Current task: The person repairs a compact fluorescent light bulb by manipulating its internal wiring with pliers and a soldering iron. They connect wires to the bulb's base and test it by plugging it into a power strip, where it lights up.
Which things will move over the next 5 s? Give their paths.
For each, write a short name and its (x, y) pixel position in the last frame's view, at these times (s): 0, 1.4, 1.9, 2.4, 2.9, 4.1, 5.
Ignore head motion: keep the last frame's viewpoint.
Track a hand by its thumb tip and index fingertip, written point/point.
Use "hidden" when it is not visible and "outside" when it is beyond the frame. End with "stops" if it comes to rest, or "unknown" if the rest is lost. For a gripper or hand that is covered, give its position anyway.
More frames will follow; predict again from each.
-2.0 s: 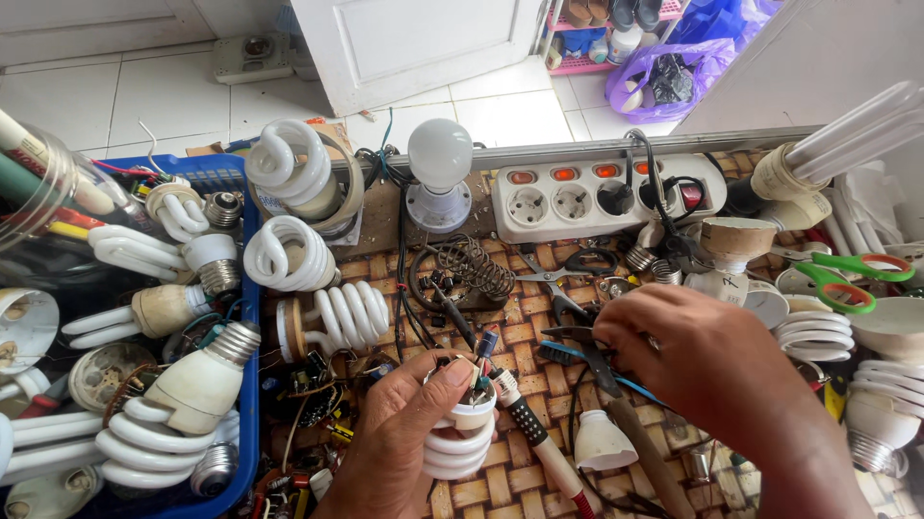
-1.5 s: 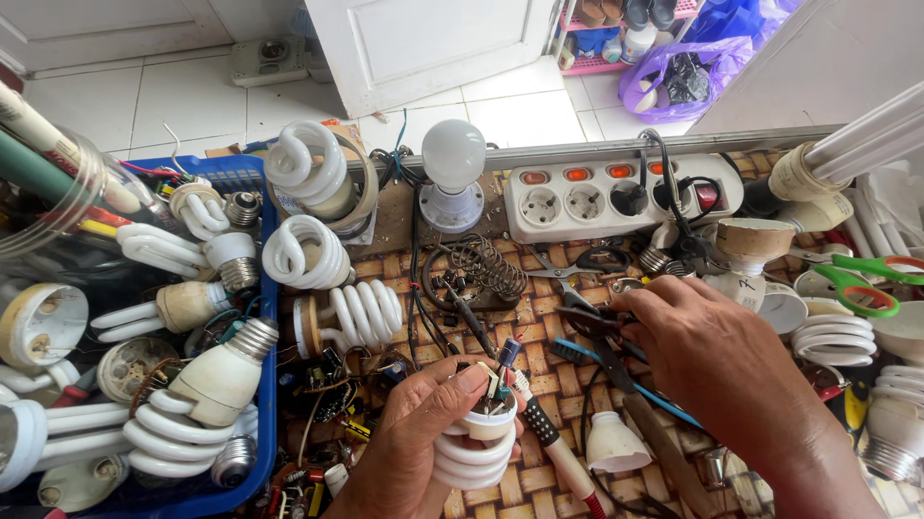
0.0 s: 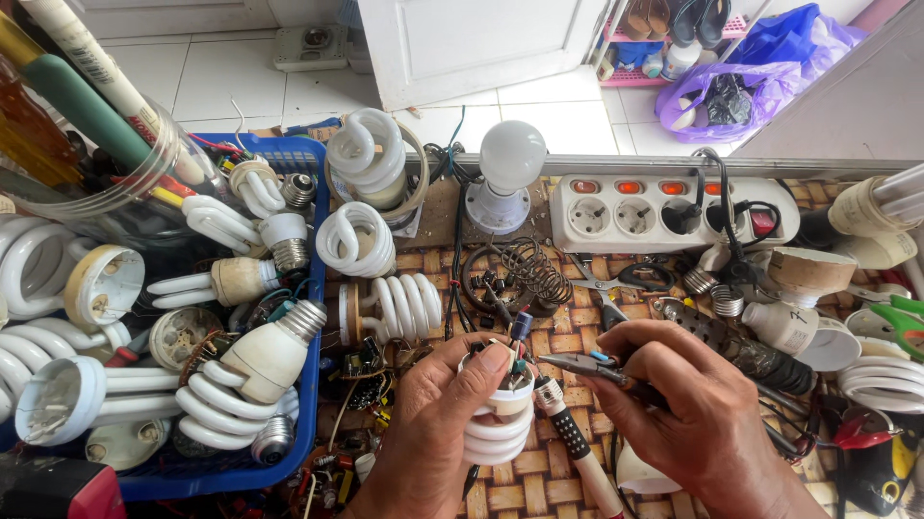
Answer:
opened spiral CFL bulb with exposed circuit board: (498, 411) (500, 409) (515, 438) (505, 428) (511, 427) (506, 430) (508, 420)
black-handled needle-nose pliers: (606, 373) (595, 387) (592, 396) (589, 386) (592, 389) (597, 396) (595, 396)
left hand: (499, 352)/(519, 351) (508, 360)/(514, 357) (521, 383)/(523, 403) (509, 366)/(527, 377) (516, 366)/(523, 389) (520, 378)/(525, 367) (502, 364)/(518, 363)
right hand: (591, 382)/(634, 397) (596, 394)/(633, 406) (597, 402)/(633, 405) (593, 398)/(614, 393) (591, 402)/(636, 409) (602, 400)/(633, 405) (582, 409)/(629, 425)

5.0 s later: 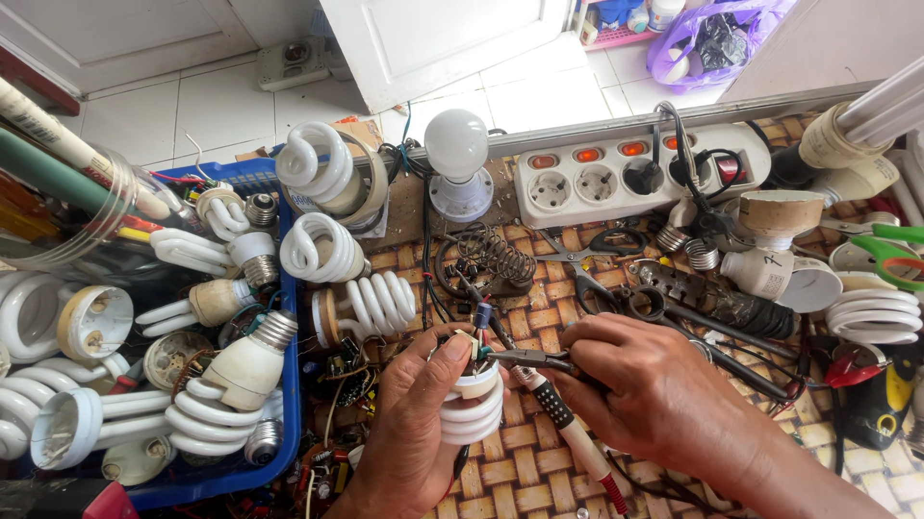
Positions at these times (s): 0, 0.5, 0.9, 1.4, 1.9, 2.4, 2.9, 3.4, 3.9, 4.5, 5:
opened spiral CFL bulb with exposed circuit board: (474, 395) (474, 400) (476, 400) (471, 391) (462, 382) (463, 381) (462, 381) (448, 375) (480, 414) (477, 412) (476, 396)
left hand: (461, 342)/(481, 340) (465, 348)/(491, 344) (467, 349)/(482, 337) (464, 343)/(477, 336) (459, 341)/(465, 323) (464, 340)/(467, 323) (466, 342)/(468, 325) (477, 354)/(465, 326) (481, 354)/(495, 359) (481, 346)/(500, 373) (472, 341)/(485, 342)
right hand: (543, 375)/(591, 385) (543, 383)/(568, 378) (537, 388)/(577, 401) (551, 371)/(581, 372) (552, 378)/(562, 370) (548, 383)/(569, 383) (551, 380)/(588, 387) (545, 389)/(575, 398) (540, 389)/(578, 396) (554, 381)/(580, 373) (548, 383)/(589, 384)

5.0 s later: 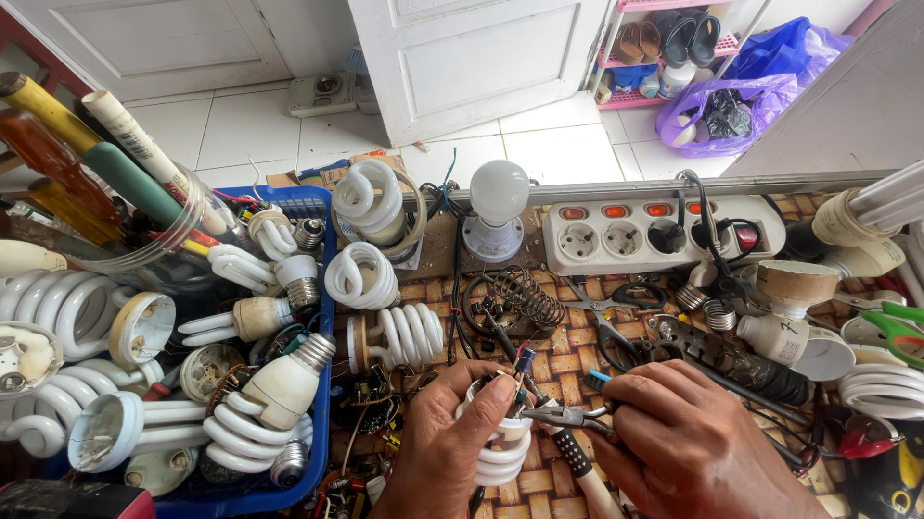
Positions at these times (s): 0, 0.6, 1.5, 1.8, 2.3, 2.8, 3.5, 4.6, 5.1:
black-handled needle-nose pliers: (580, 418) (581, 418) (572, 415) (571, 411) (571, 413) (569, 412) (572, 415) (606, 412) (604, 393)
left hand: (504, 383)/(514, 385) (520, 395)/(528, 400) (495, 391)/(505, 372) (500, 392)/(503, 372) (501, 392)/(506, 373) (501, 387)/(505, 371) (505, 388)/(506, 375) (524, 429)/(524, 373) (567, 449)/(523, 357)
right hand: (581, 431)/(620, 436) (583, 428)/(617, 433) (569, 432)/(595, 438) (570, 430)/(579, 423) (570, 430)/(587, 433) (569, 430)/(594, 433) (569, 430)/(602, 437) (568, 449)/(569, 430) (567, 425)/(571, 413)

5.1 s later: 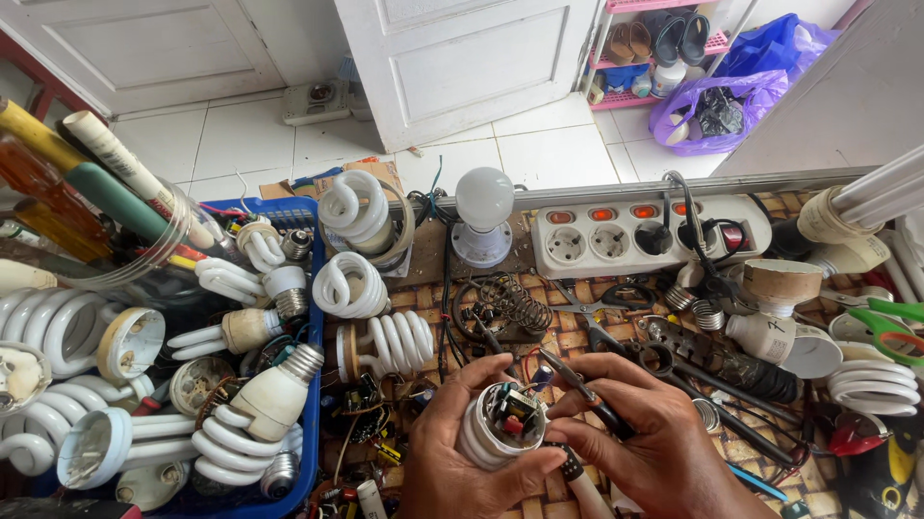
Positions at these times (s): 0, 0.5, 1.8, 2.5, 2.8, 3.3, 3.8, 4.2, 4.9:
black-handled needle-nose pliers: (592, 396) (616, 376) (570, 412) (560, 423) (561, 427) (556, 416) (555, 416) (556, 419) (564, 415)
left hand: (555, 454)/(512, 362) (553, 441)/(517, 376) (535, 412)/(505, 381) (533, 414)/(506, 381) (530, 410)/(501, 377) (523, 405)/(498, 374) (518, 403)/(494, 373) (517, 405)/(494, 372) (530, 413)/(508, 385)
right hand: (556, 430)/(560, 417) (594, 389)/(585, 392) (570, 425)/(603, 434) (561, 440)/(595, 452) (563, 446)/(597, 463) (557, 433)/(587, 433) (557, 433)/(583, 433) (557, 436)/(594, 437) (565, 432)/(595, 427)

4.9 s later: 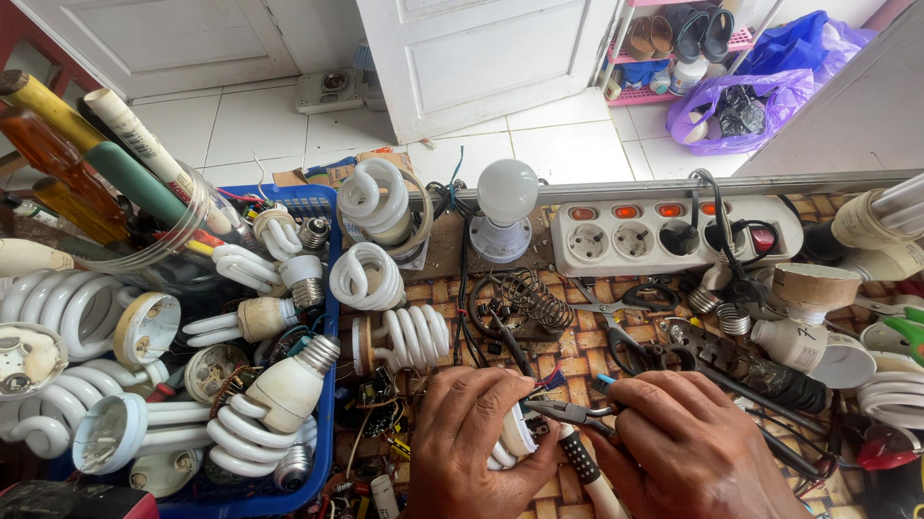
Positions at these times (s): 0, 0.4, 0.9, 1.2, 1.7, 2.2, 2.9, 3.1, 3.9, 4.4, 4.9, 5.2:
black-handled needle-nose pliers: (583, 415) (584, 417) (580, 430) (580, 434) (589, 424) (583, 434) (581, 433) (582, 432) (596, 434) (600, 431) (586, 431) (583, 428)
left hand: (551, 412)/(529, 383) (553, 408)/(528, 378) (528, 406)/(515, 376) (531, 410)/(520, 378) (554, 419)/(538, 388) (541, 410)/(524, 380) (537, 415)/(523, 378) (538, 417)/(524, 377) (554, 419)/(544, 388) (547, 409)/(532, 380) (540, 408)/(519, 378) (544, 416)/(521, 381)
right hand: (584, 434)/(615, 429) (583, 438)/(621, 437) (579, 451)/(619, 456) (585, 455)/(623, 460) (589, 442)/(630, 444) (584, 447)/(628, 462) (585, 449)/(628, 457) (585, 449)/(625, 457) (598, 450)/(627, 461) (605, 446)/(640, 456) (592, 452)/(598, 437) (583, 448)/(600, 438)

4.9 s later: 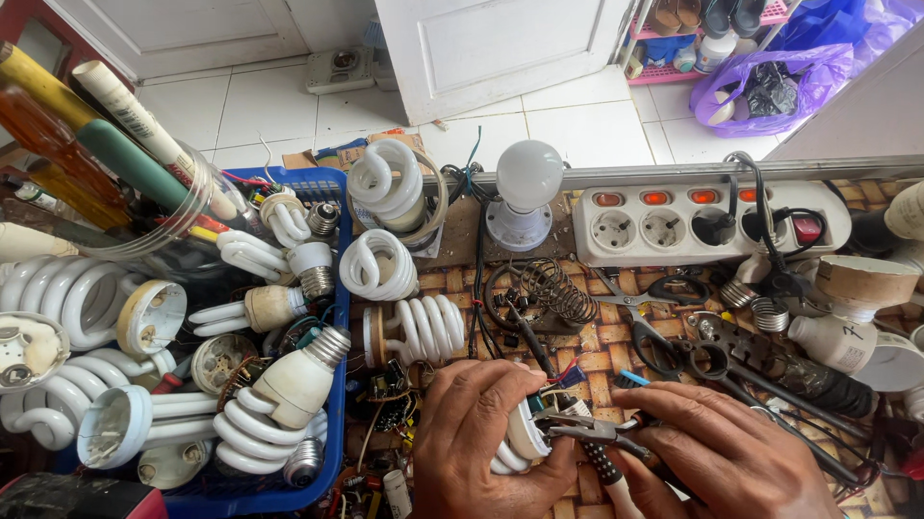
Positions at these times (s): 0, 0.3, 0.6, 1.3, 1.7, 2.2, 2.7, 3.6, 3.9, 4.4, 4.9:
right hand: (617, 455)/(623, 439) (607, 452)/(625, 440) (612, 452)/(650, 461) (606, 457)/(637, 460) (612, 450)/(644, 449) (611, 448)/(646, 461) (597, 443)/(630, 448) (606, 445)/(639, 450) (603, 438)/(628, 435) (602, 440)/(650, 453) (611, 444)/(650, 450)

